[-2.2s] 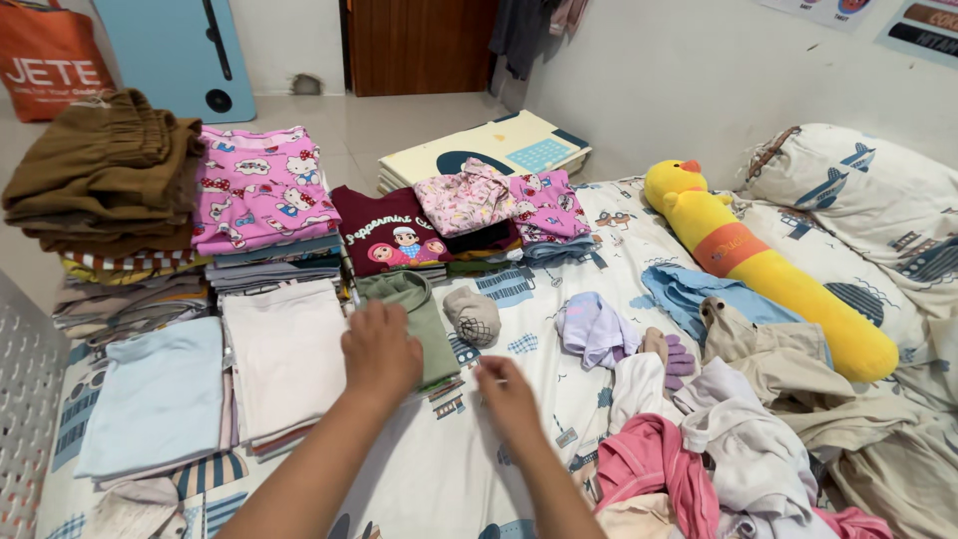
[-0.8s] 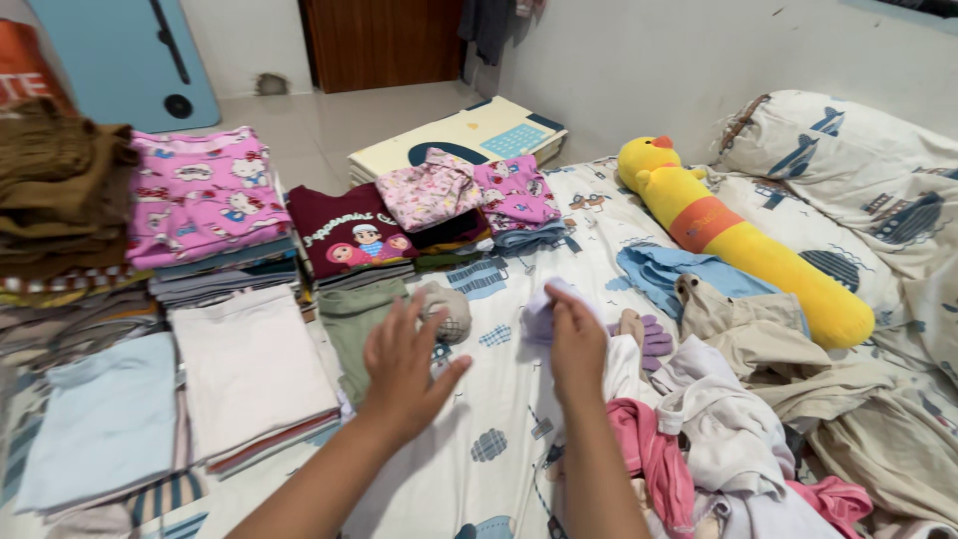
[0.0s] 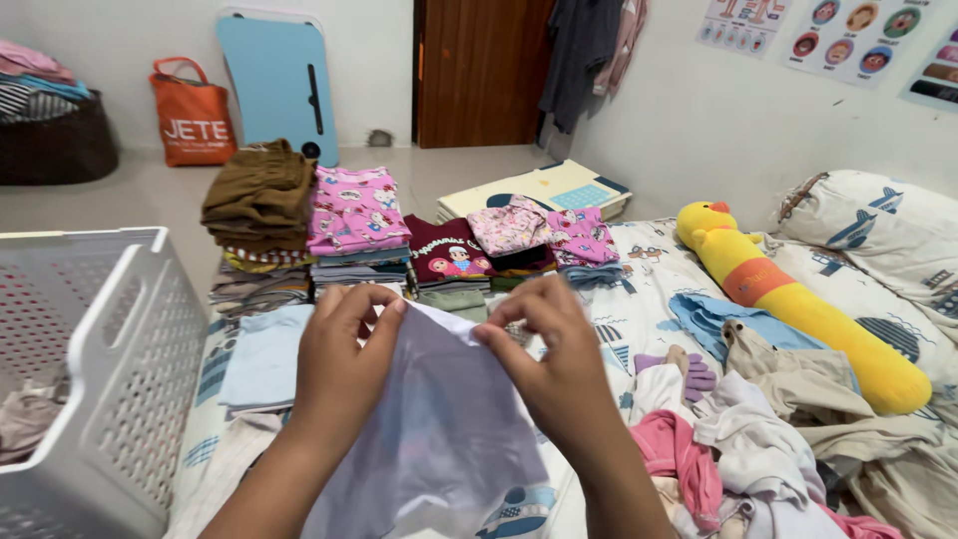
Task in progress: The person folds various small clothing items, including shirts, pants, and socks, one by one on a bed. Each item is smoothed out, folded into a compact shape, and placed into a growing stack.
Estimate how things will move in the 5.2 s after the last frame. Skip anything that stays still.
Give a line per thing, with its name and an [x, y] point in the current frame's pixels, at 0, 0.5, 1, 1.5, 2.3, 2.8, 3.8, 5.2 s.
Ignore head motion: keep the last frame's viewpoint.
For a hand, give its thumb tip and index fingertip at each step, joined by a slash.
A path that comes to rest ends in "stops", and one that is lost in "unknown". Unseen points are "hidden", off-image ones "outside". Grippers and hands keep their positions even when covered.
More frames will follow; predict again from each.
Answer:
lavender tank top with elephant print: [431, 427] [401, 429] [413, 387] [451, 420] [416, 477] [426, 412] [415, 313] [420, 476]
left hand: [399, 312]/[392, 310] [372, 352]/[400, 352] [391, 278]/[455, 292] [338, 378]/[356, 380] outside/[277, 503] [295, 459]/[299, 456] [299, 233]/[293, 234] outside/[342, 504]
right hand: [482, 334]/[496, 330] [456, 351]/[451, 363] [416, 422]/[418, 408] [448, 452]/[419, 445] outside/[508, 484] [524, 450]/[520, 420] [578, 257]/[580, 254] [487, 495]/[503, 499]

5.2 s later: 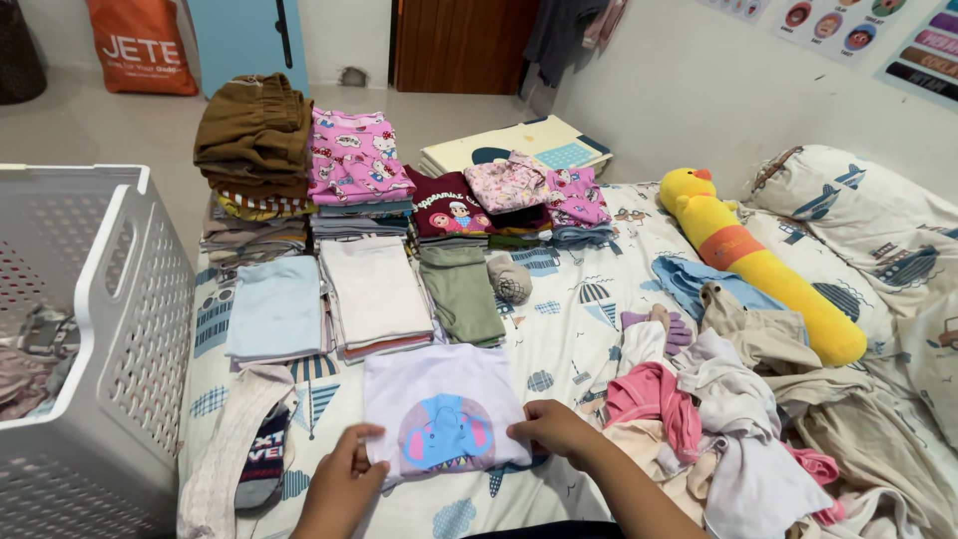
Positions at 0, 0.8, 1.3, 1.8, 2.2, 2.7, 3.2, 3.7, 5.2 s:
lavender tank top with elephant print: [445, 412] [477, 315] [468, 341] [555, 365] [459, 452] [455, 439] [457, 434] [462, 441] [448, 431]
left hand: [385, 467]/[376, 436] [383, 286]/[386, 256] [378, 303]/[378, 302] [507, 471]/[487, 473] [391, 521]/[373, 518] [454, 494]/[440, 420] [457, 488]/[441, 415] [452, 467]/[435, 402] [397, 519]/[419, 481]
right hand: [510, 427]/[522, 431] [594, 279]/[584, 271] [575, 306]/[570, 289] [577, 258]/[573, 253] [414, 346]/[414, 327] [518, 425]/[504, 431] [511, 441]/[510, 439] [515, 414]/[523, 413] [499, 514]/[481, 446]

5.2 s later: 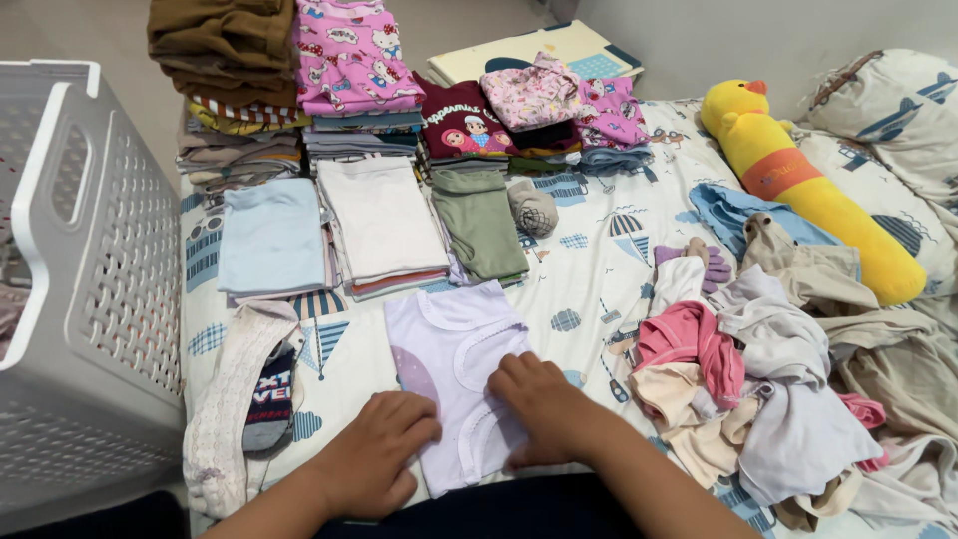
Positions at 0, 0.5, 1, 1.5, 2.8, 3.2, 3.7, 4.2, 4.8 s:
lavender tank top with elephant print: [461, 377] [454, 369] [461, 352] [469, 362] [464, 200] [472, 201] [467, 215] stops
pink camisole: [690, 343] [690, 343] [690, 343] [690, 343] [690, 343] [686, 319] [451, 367] [412, 379] [431, 394]
left hand: [408, 472]/[431, 432] [428, 419]/[427, 407] [420, 328]/[391, 308] [479, 328]/[471, 319] [529, 236]/[508, 193] [548, 258]/[532, 212] [392, 319]/[428, 357] [394, 345]/[387, 336] [439, 314]/[439, 307]
right hand: [520, 463]/[499, 393] [528, 390]/[519, 387] [510, 300]/[527, 277] [539, 310]/[553, 303] [557, 301]/[567, 299] [692, 305]/[694, 295] [491, 429]/[482, 406] [449, 332]/[454, 336] [462, 299]/[454, 309]

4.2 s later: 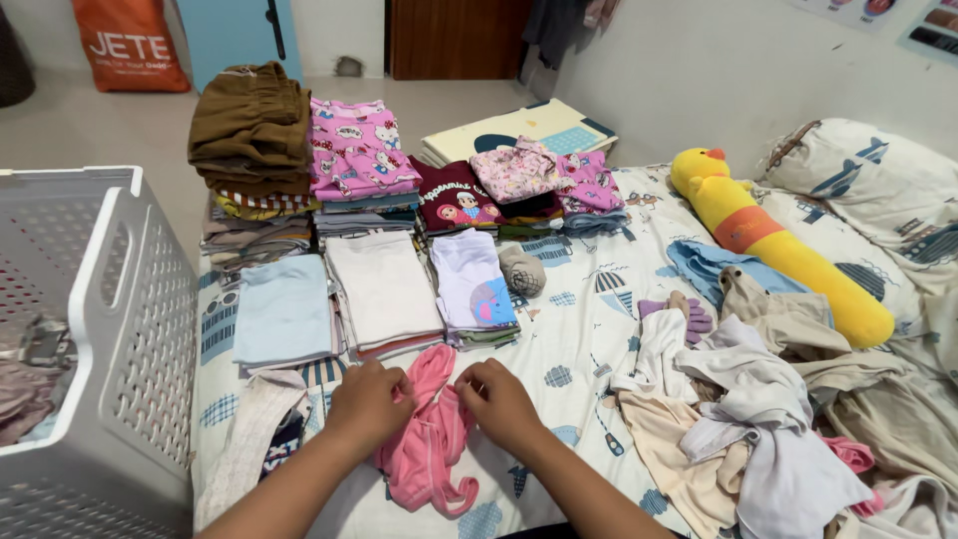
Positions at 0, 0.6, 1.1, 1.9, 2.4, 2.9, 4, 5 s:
pink camisole: [428, 431] [453, 441] [488, 395] [529, 315] [483, 365] [548, 384] [530, 398] [481, 453]
left hand: [411, 399]/[404, 391] [454, 369]/[454, 363] [441, 330]/[451, 328] [531, 240]/[582, 256] [390, 238]/[406, 257] [327, 135]/[340, 153] [299, 228]/[293, 240] [389, 483]/[365, 486]
right hand: [461, 387]/[466, 390] [474, 356]/[467, 365] [518, 340]/[499, 345] [533, 374]/[494, 388] [591, 420]/[569, 387] [815, 372]/[778, 379] [817, 302]/[809, 304] [595, 426]/[595, 435]

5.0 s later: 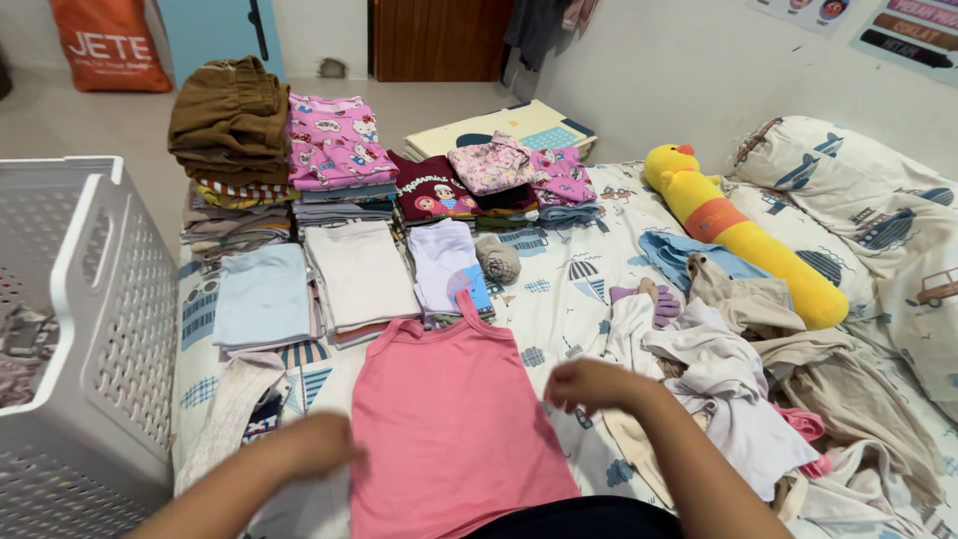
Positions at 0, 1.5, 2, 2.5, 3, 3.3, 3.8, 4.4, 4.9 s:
pink camisole: [449, 427] [438, 403] [437, 410] [440, 398] [434, 400] [431, 396] [429, 397] [377, 408] [384, 402]
left hand: [360, 457]/[336, 462] [361, 442]/[350, 452] [358, 463]/[336, 454] [440, 492]/[430, 426] [435, 498]/[431, 424] [433, 494]/[431, 422] [448, 491]/[455, 419] [334, 388]/[327, 411] [378, 401]/[382, 395]
right hand: [555, 396]/[555, 405] [530, 420]/[543, 420] [543, 432]/[552, 428] [381, 368]/[385, 354] [399, 349]/[407, 350] [391, 336]/[393, 336] [498, 376]/[529, 368] [373, 404]/[393, 351] [406, 391]/[413, 392]

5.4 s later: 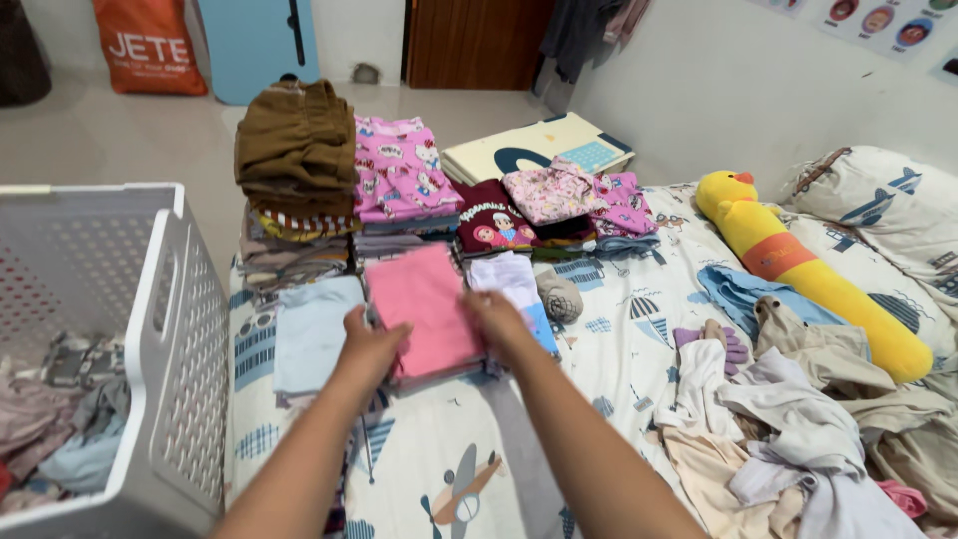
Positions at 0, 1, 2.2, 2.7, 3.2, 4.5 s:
pink camisole: [424, 311] [434, 312] [451, 333] stops
white tank top with red motif: [698, 385] [698, 385] [502, 440] [527, 449] [463, 479] [529, 385]
left hand: [410, 326]/[364, 306] [443, 372]/[437, 331] [526, 429]/[529, 401] [465, 492]/[478, 441] [442, 435]/[419, 429] [459, 471]/[434, 487]
right hand: [461, 295]/[466, 294] [489, 367]/[486, 351] [557, 425]/[539, 407] [683, 359]/[661, 359] [535, 504]/[562, 513] [675, 444]/[665, 442]

